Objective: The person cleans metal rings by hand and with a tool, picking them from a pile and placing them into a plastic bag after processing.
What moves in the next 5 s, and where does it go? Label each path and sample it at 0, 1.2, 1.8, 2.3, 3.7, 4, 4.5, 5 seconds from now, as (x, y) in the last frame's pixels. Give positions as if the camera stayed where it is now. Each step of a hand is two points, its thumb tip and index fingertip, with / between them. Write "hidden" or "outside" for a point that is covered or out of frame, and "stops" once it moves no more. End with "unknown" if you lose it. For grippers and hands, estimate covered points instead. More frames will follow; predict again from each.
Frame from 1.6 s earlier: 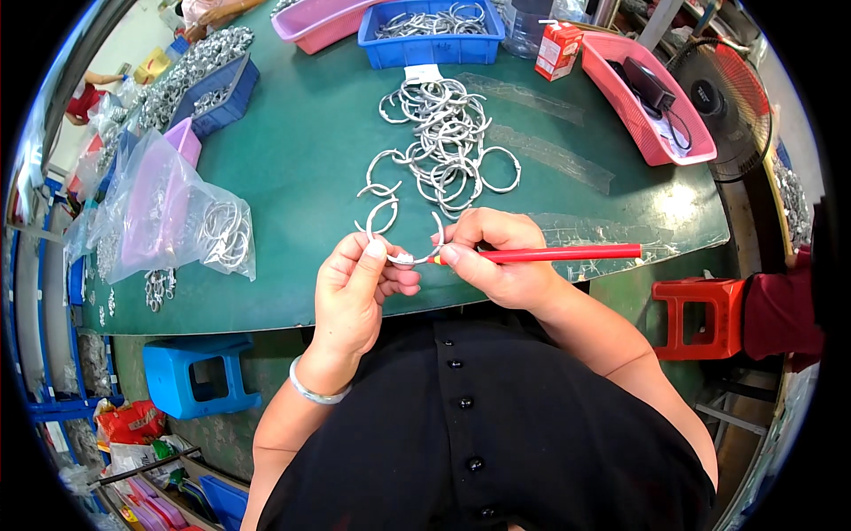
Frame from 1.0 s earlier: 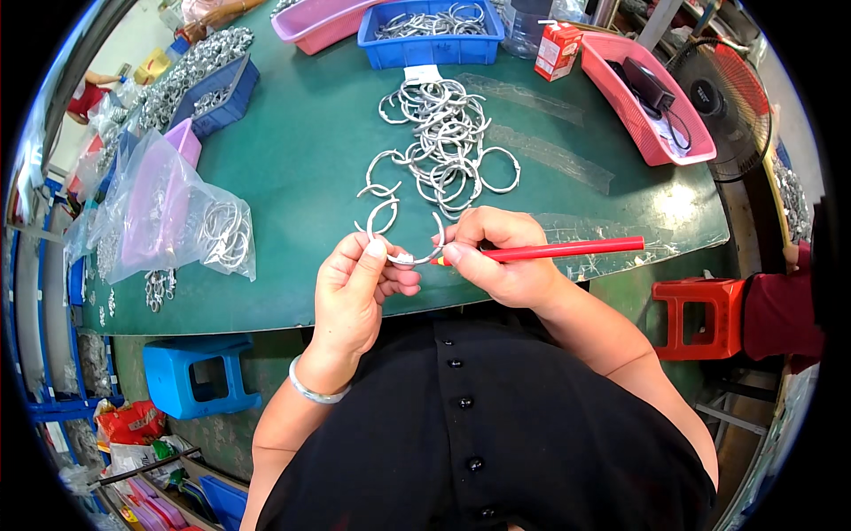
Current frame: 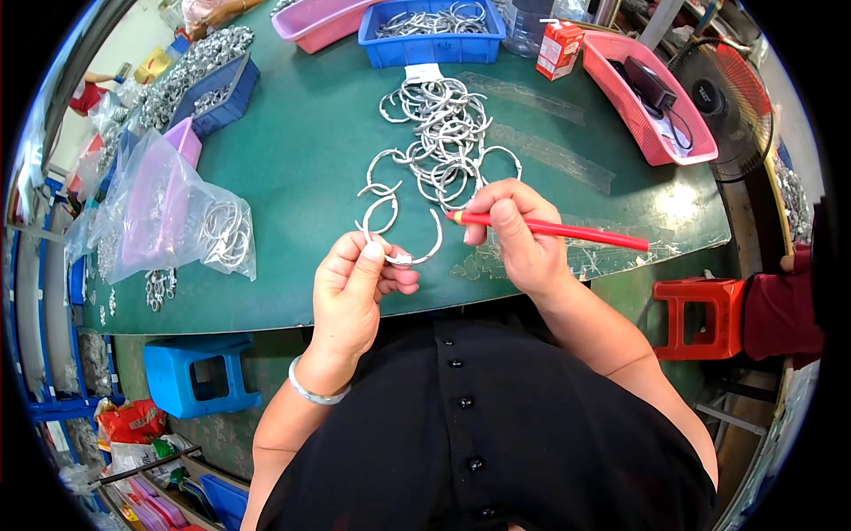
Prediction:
red pencil: (547, 228) (504, 319) (534, 267) (520, 265) (507, 201) (505, 193) (505, 193) (505, 221)
open silver metal ring: (400, 238) (389, 262) (96, 214) hidden hidden hidden hidden hidden
open silver metal ring: (379, 212) (379, 212) (379, 212) (379, 212) (421, 241) (423, 233) (424, 236) (416, 244)
left hand: (372, 241)/(387, 247) (375, 254)/(390, 234) (81, 225)/(78, 215) (354, 228)/(349, 207) (387, 263)/(395, 251) (382, 244)/(387, 218) (379, 241)/(390, 223) (382, 242)/(395, 228)
right hand: (492, 202)/(474, 213) (430, 288)/(428, 278) (475, 238)/(473, 223) (463, 236)/(462, 220) (454, 221)/(445, 234) (457, 213)/(449, 227) (457, 213)/(450, 227) (443, 238)/(436, 235)

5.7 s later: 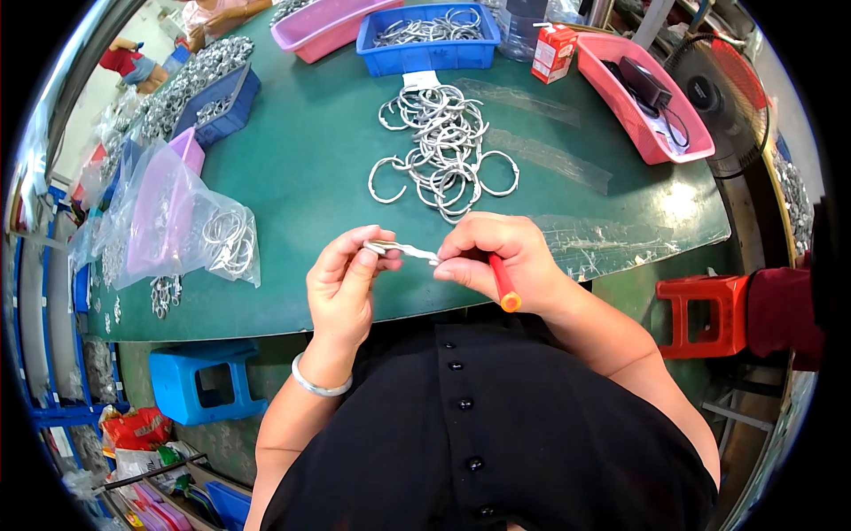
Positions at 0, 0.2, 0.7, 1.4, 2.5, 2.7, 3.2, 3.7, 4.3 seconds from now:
red pencil: (501, 276) (496, 261) (503, 204) (487, 204) (528, 264) (527, 259) (497, 270) stops
open silver metal ring: (403, 252) (414, 249) (419, 232) (413, 239) (398, 238) (397, 237) (401, 242) stops
left hand: (373, 250)/(377, 228) (384, 263)/(387, 244) (392, 252)/(392, 224) (391, 247)/(411, 266) (380, 254)/(402, 259) (376, 251)/(395, 255) (379, 257)/(398, 263) (384, 267)/(402, 269) (388, 269)/(400, 267)
right hand: (441, 273)/(448, 259) (455, 253)/(453, 242) (456, 238)/(455, 239) (450, 230)/(449, 239) (453, 271)/(459, 265) (463, 264)/(451, 245) (442, 265)/(431, 244) stops

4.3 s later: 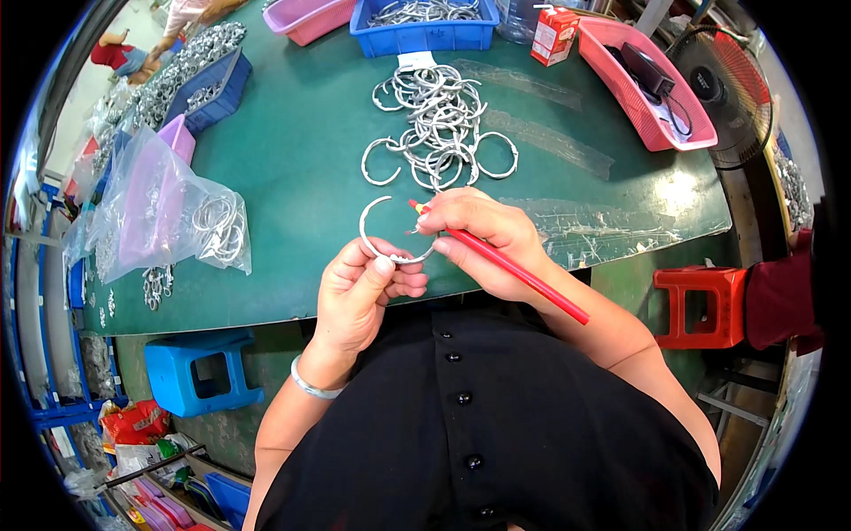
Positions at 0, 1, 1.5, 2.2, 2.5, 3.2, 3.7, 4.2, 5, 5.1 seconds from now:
red pencil: (499, 260) (529, 255) (526, 251) (524, 238) (528, 247) (523, 258) (524, 248) (530, 233) (518, 238) (516, 238)
open silver metal ring: (398, 230) (385, 223) (383, 225) (374, 220) (381, 227) (383, 227) (382, 224) (380, 221) (392, 227) (393, 226)
left hand: (381, 255)/(394, 253) (371, 250)/(384, 249) (371, 251)/(383, 250) (364, 244)/(378, 246) (367, 248)/(381, 250) (369, 250)/(383, 252) (369, 248)/(383, 250) (368, 246)/(380, 248) (379, 254)/(393, 252) (381, 255)/(394, 253)
right hand: (442, 245)/(428, 226) (445, 265)/(441, 251) (443, 263)/(440, 251) (446, 240)/(437, 229) (445, 256)/(440, 244) (438, 264)/(432, 251) (439, 253)/(434, 244) (459, 224)/(445, 206) unknown

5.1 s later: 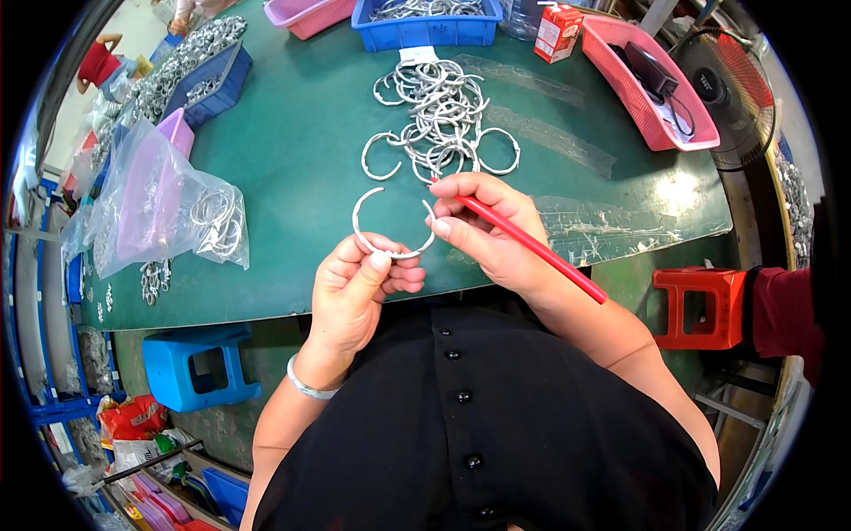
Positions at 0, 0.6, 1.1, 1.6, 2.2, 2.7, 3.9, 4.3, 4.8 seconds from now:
red pencil: (519, 236) (517, 251) (502, 290) (527, 310) (555, 300) (516, 258) (489, 266) (488, 268) (501, 266)
open silver metal ring: (394, 222) (397, 230) (388, 257) (409, 271) (450, 280) (410, 274) hidden hidden hidden
open silver metal ring: (382, 155) (382, 155) (382, 155) (382, 155) (382, 155) (382, 155) (382, 155) (390, 163) (389, 190)
left hand: (380, 251)/(395, 249) (372, 250)/(396, 229) (379, 256)/(394, 226) (404, 276)/(434, 276) (429, 295)/(457, 292) (413, 304)/(421, 291) (329, 163)/(326, 142) (382, 146)/(375, 143) (361, 180)/(357, 186)
right hand: (439, 225)/(435, 192) (443, 235)/(440, 197) (439, 261)/(434, 241) (452, 288)/(447, 244) (479, 280)/(480, 236) (440, 255)/(431, 234) (451, 233)/(450, 216) stops

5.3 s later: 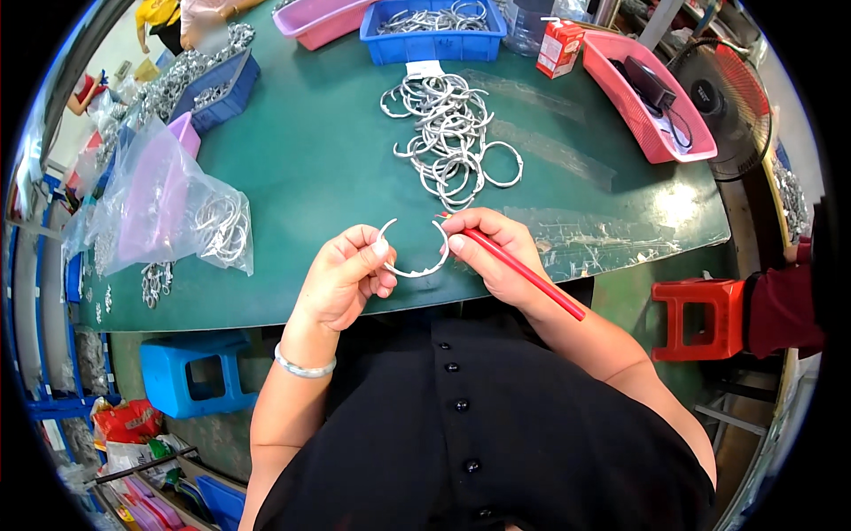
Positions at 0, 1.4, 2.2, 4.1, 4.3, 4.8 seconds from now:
red pencil: (512, 264) (508, 276) (515, 244) (512, 252) (512, 259) (528, 274)
open silver metal ring: (414, 247) (405, 256) (416, 246) (405, 239) (403, 243) (388, 244)
left hand: (382, 238)/(382, 247) (376, 254)/(388, 246) (386, 262)/(391, 258) (405, 260)/(413, 256) (409, 266)/(416, 273) (392, 263)/(395, 274)
right hand: (453, 241)/(444, 230) (436, 259)/(435, 224) (448, 225)/(442, 207) (446, 234)/(446, 213) (445, 239)/(445, 218) (456, 257)/(446, 240)

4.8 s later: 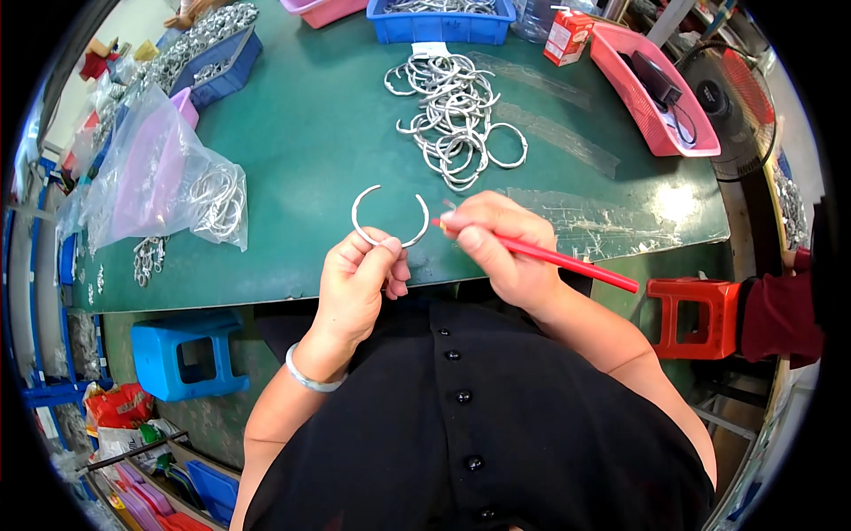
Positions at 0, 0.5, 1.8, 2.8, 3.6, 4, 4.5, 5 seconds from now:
red pencil: (535, 252) (516, 281) (515, 284) (522, 282) (522, 285) (534, 270) (527, 258) (523, 256)
open silver metal ring: (390, 218) (388, 217) (391, 220) (394, 224) (387, 220) (380, 218) (349, 210) (83, 153)
left hand: (392, 238)/(395, 250) (392, 240)/(394, 250) (393, 244)/(395, 253) (397, 246)/(398, 259) (389, 243)/(391, 252) (383, 245)/(387, 252) (354, 236)/(359, 243) (94, 175)/(92, 185)
right hand: (461, 232)/(451, 214) (439, 262)/(449, 256) (436, 267)/(446, 262) (442, 260)/(452, 254) (445, 261)/(454, 258) (459, 243)/(466, 233) (465, 231)/(468, 221) (463, 231)/(468, 221)

